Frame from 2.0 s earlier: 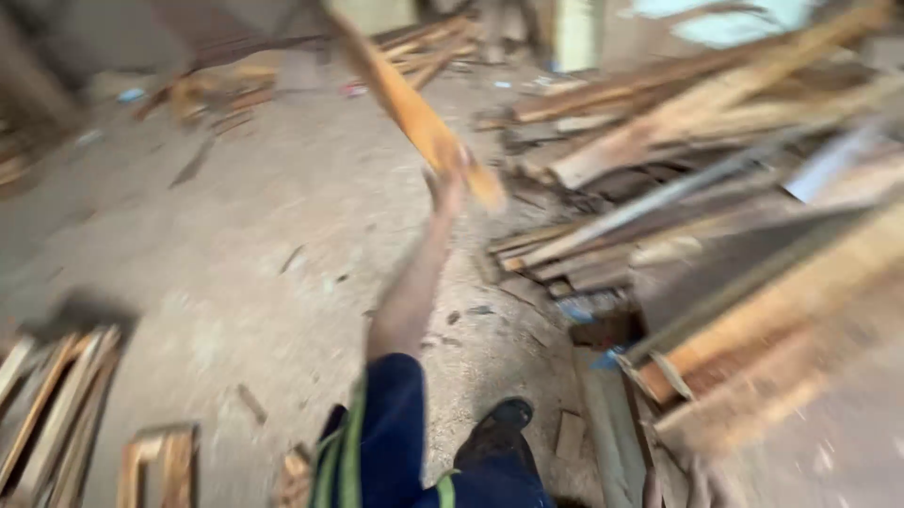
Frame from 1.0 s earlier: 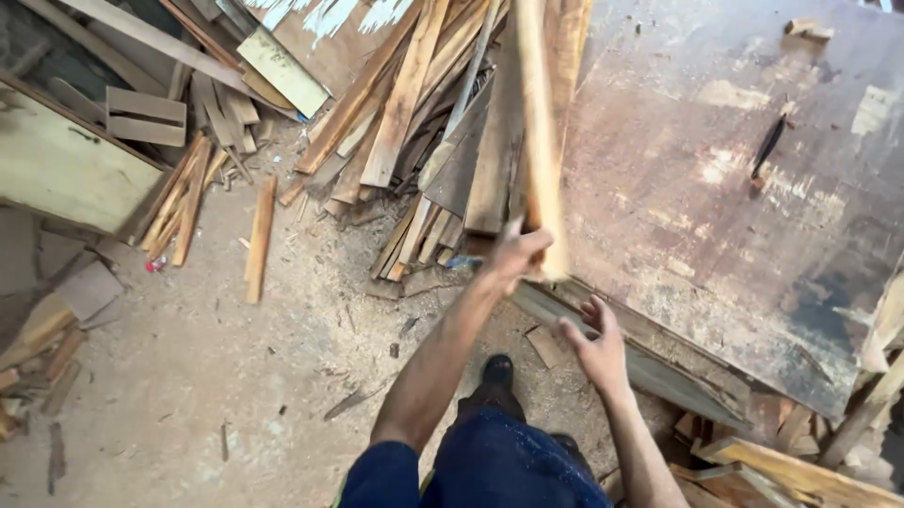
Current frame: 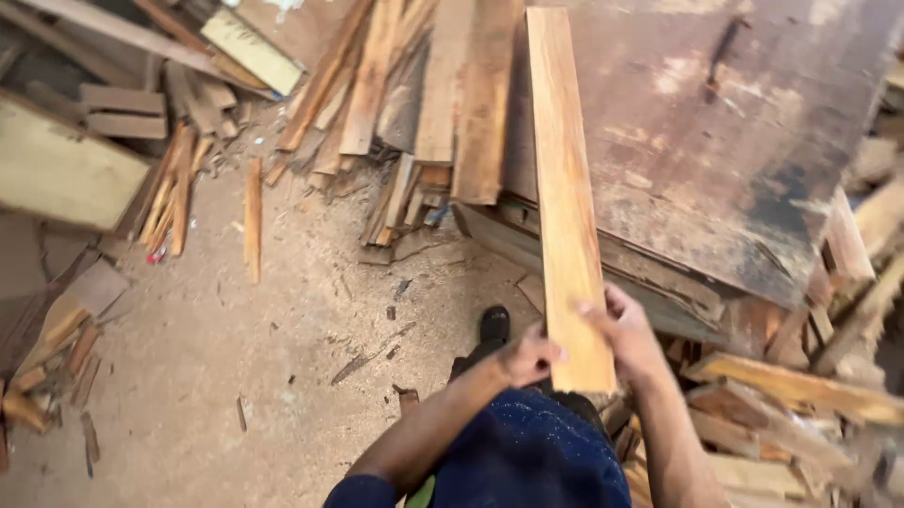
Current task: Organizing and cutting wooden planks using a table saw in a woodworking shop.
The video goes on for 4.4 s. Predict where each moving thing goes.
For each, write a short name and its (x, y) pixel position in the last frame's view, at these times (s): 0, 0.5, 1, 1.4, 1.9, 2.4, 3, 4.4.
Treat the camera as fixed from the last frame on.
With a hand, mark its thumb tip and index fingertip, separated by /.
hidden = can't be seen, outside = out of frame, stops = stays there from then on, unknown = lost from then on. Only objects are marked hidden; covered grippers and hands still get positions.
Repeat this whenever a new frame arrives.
light wooden plank with a cracked end: (568, 200) (668, 243) (681, 206) (685, 184) (692, 172) (684, 193) outside (677, 211)
left hand: (557, 352)/(591, 314) (586, 404)/(590, 324) (604, 358)/(615, 294) (612, 338)/(621, 279) (609, 330)/(619, 270) (595, 346)/(611, 283) (857, 366)/(830, 334) (676, 267)/(653, 203)
right hand: (592, 304)/(582, 285) (631, 338)/(623, 343) (642, 302)/(633, 309) (647, 285)/(639, 295) (646, 279)/(638, 288) (643, 294)/(635, 306) (764, 429)/(782, 410) (636, 318)/(623, 340)

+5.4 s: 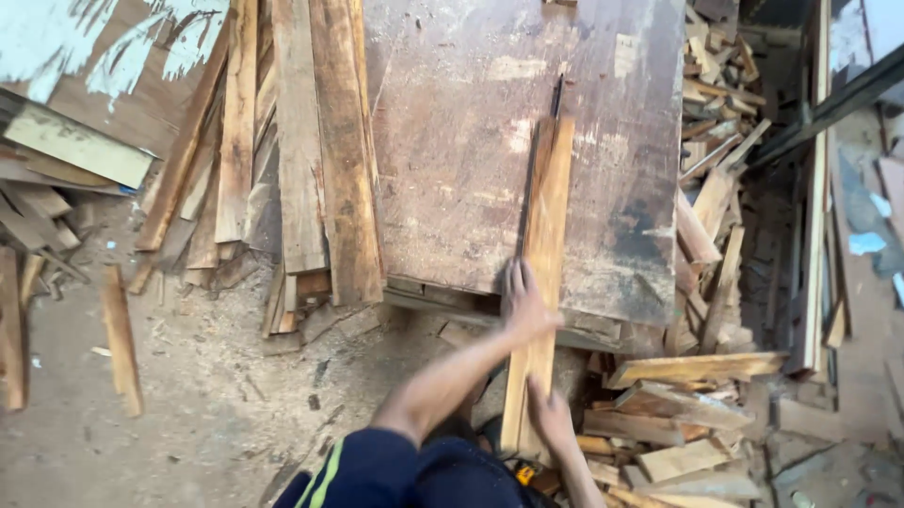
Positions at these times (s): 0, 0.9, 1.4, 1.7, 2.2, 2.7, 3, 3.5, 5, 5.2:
light wooden plank with a cracked end: (541, 279) (643, 258) (634, 217) (634, 202) (633, 189) (631, 182) (630, 171) (644, 178) (587, 209) (658, 182)
small wood offcut: hidden hidden hidden hidden hidden hidden hidden hidden (499, 280) (534, 255)
left hand: (558, 318)/(519, 257) (505, 253)/(501, 225) (478, 267)/(510, 217) (484, 252)/(521, 205) (502, 213)/(515, 180) (506, 196)/(515, 175) (509, 184)/(516, 165) (502, 192)/(508, 177) (483, 274)/(484, 277) (496, 245)/(500, 249)
right hand: (534, 382)/(535, 394) (679, 289)/(690, 251) (595, 255)/(588, 223) (611, 240)/(597, 208) (614, 222)/(605, 194) (613, 215)/(607, 187) (619, 198)/(611, 182) (604, 210)/(596, 199) (616, 255)/(624, 212) (654, 241)/(670, 205)

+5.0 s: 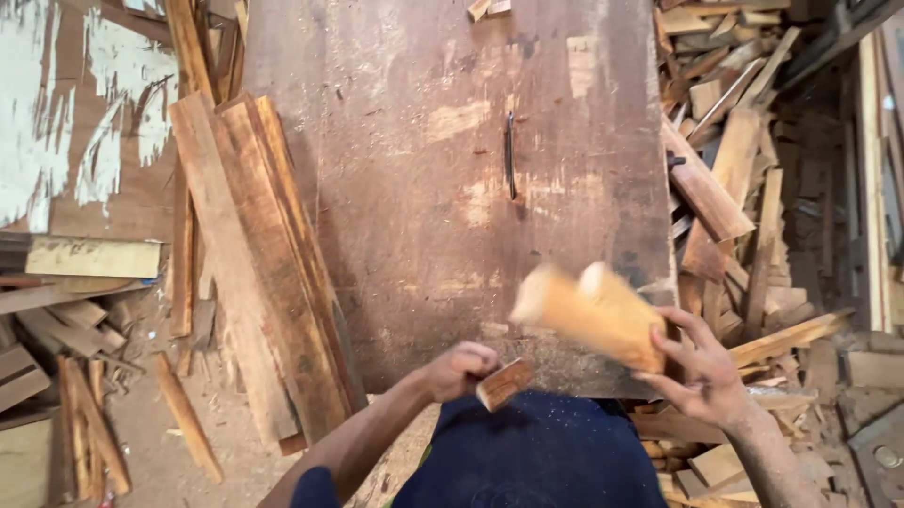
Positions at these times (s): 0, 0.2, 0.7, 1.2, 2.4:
light wooden plank with a cracked end: (600, 319) (696, 271) (883, 370) (739, 308) (653, 249)
small wood offcut: (504, 384) (543, 341) (624, 338) hidden hidden
left hand: (485, 379)/(486, 383) (497, 334)/(502, 336) (622, 324)/(601, 325) (555, 345)/(537, 268) (491, 299)/(509, 246)
right hand: (644, 384)/(650, 334) (694, 359)/(714, 310) (847, 412)/(882, 377) (829, 288)/(819, 272) (637, 285)/(633, 247)

